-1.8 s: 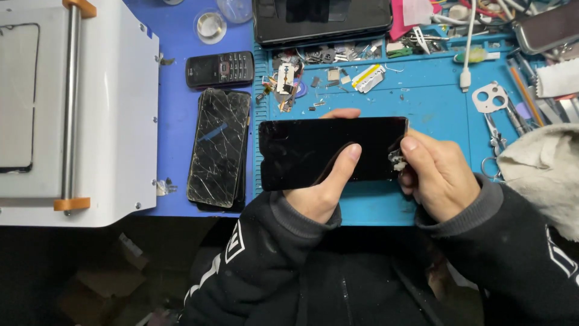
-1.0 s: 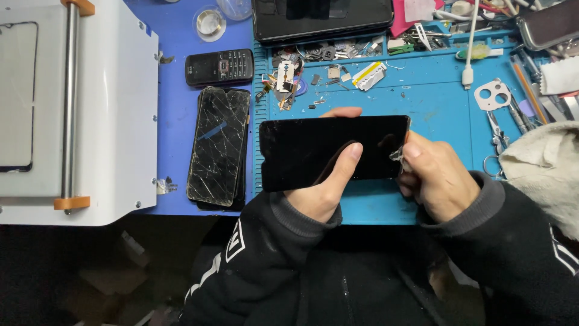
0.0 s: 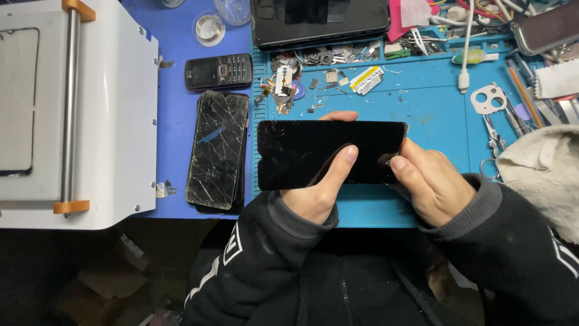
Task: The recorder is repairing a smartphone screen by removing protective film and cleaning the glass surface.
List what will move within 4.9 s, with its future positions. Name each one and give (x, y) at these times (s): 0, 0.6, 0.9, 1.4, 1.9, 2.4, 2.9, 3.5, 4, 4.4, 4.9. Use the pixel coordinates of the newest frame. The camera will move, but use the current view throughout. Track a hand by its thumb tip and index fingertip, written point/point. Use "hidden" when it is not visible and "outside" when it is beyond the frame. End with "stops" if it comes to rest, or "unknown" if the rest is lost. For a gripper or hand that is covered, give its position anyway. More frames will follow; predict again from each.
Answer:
left hand: (355, 150)/(356, 120) (353, 147)/(356, 116) (352, 149)/(353, 115) (350, 146)/(351, 114) (350, 148)/(353, 116) (351, 145)/(352, 113) (346, 146)/(344, 114) (354, 149)/(352, 117) (356, 150)/(353, 119) (349, 146)/(345, 116) (351, 148)/(348, 119)
right hand: (395, 158)/(376, 140) (392, 157)/(375, 129) (385, 155)/(372, 139) (398, 155)/(374, 132) (393, 155)/(370, 130) (385, 158)/(391, 177) (412, 154)/(386, 156) (391, 148)/(391, 159) (407, 144)/(397, 166) (402, 148)/(396, 167) (397, 154)/(378, 146)

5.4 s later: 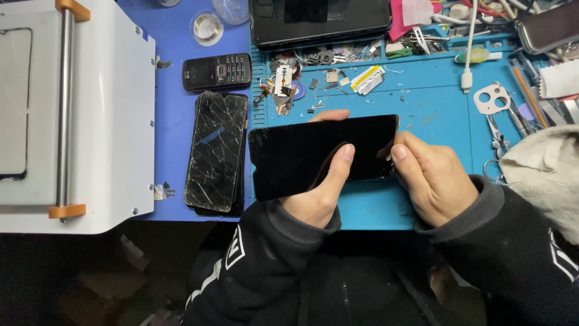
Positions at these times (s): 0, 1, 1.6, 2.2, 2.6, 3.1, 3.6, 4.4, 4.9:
black smartphone display panel: (323, 155) (321, 152) (323, 153) (322, 152) (321, 150) (323, 151) (324, 150) (314, 147) (310, 145)
left hand: (351, 150)/(346, 118) (346, 147)/(338, 115) (349, 147)/(343, 115) (348, 147)/(342, 117) (345, 145)/(341, 115) (345, 146)/(341, 117) (349, 145)/(343, 116) (335, 140)/(327, 113) (328, 136)/(317, 107)
right hand: (395, 147)/(393, 161) (401, 145)/(389, 165) (400, 150)/(373, 142) (388, 155)/(378, 162) (409, 162)/(394, 170) (395, 158)/(372, 146) (392, 157)/(375, 138) (392, 156)/(384, 166) (396, 154)/(390, 142)

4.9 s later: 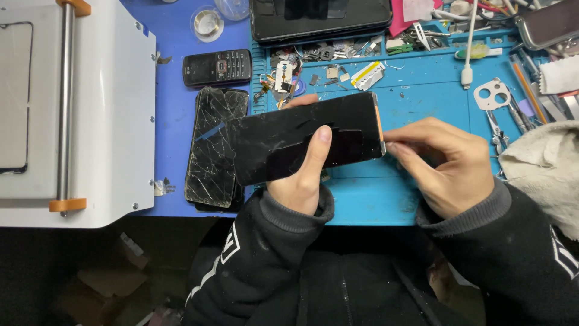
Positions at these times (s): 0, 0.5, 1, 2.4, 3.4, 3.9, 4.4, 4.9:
black smartphone display panel: (308, 139) (307, 139) (307, 143) (308, 145) (309, 140) (329, 152) (332, 153) (302, 144)
left hand: (327, 129)/(317, 101) (326, 132)/(314, 101) (328, 137)/(314, 110) (335, 136)/(319, 109) (332, 133)/(319, 107) (356, 150)/(350, 121) (358, 154)/(357, 120) (320, 138)/(309, 104)
right hand: (394, 149)/(389, 137) (419, 144)/(401, 123) (409, 154)/(393, 133) (387, 156)/(379, 154) (380, 172)/(380, 158) (405, 139)/(402, 118) (420, 125)/(401, 131) (507, 118)/(486, 106)

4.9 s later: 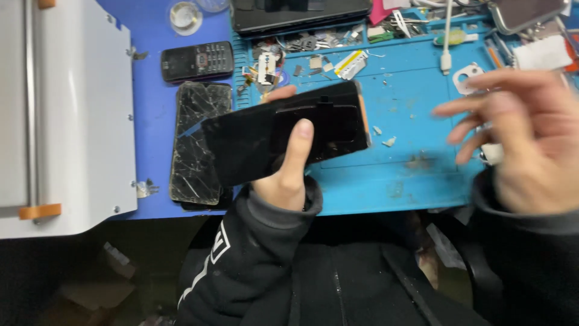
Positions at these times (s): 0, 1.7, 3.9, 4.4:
black smartphone display panel: (288, 131) (269, 140) (314, 145) (358, 117)
off-white cleaning cloth: (493, 152) (495, 143) hidden (562, 79)
left hand: (306, 125)/(293, 91) (286, 131)/(275, 102) (342, 149)/(349, 118) (333, 143)/(334, 137)
right hand: (488, 94)/(468, 84) (493, 131)/(464, 101) (454, 119)/(451, 73) (394, 120)/(394, 108)

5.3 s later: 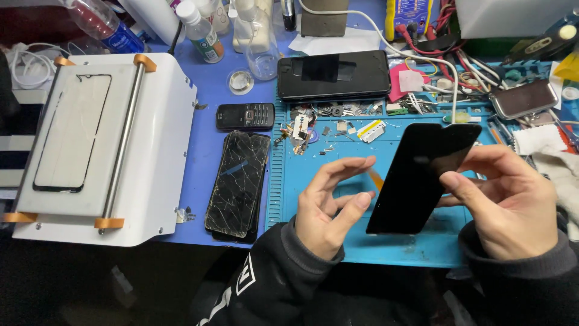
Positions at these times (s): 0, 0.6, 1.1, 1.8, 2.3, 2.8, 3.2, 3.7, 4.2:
black smartphone display panel: (422, 179) (397, 197) (378, 195) (395, 219) (392, 219) (299, 269) stops
off-white cleaning cloth: (559, 181) (559, 181) (559, 181) hidden hidden (544, 320) outside outside outside
clear plastic spray bottle: (259, 47) (259, 47) (259, 47) (259, 47) (259, 47) (259, 47) (259, 47) (234, 46) (296, 158)
left hand: (367, 196)/(363, 162) (385, 210)/(387, 188) (366, 206)/(347, 160) (389, 255)/(389, 193) (381, 247)/(390, 200) (400, 303)/(395, 254) outside (272, 325)/outside (187, 289)/(226, 267)
right hand: (449, 182)/(453, 160) (422, 184)/(415, 162) (399, 232)/(394, 160) unknown

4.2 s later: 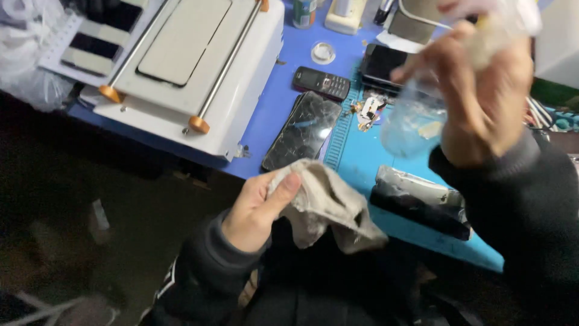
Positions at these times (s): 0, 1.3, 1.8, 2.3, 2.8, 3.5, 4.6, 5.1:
black smartphone display panel: (421, 203) (421, 203) (421, 203) (421, 203) (421, 203) (421, 203) (468, 162) (458, 177)
off-white cleaning cloth: (326, 206) (308, 216) (337, 192) (404, 180) (461, 183) (570, 200) outside (558, 217)
clear plastic spray bottle: (430, 100) (362, 17) (361, 16) (373, 31) (373, 31) (373, 31) hidden hidden
left hand: (297, 179)/(322, 178) (311, 196)/(339, 201) (317, 185)/(346, 193) (367, 164)/(395, 168) (412, 143)/(430, 146) (470, 211)/(482, 202) (480, 226)/(492, 180) (471, 205)/(483, 190)
right hand: (458, 55)/(446, 26) outside outside (441, 161)/(383, 158) (467, 190)/(440, 179) (535, 190)/(521, 175) outside (539, 252)/(550, 250)

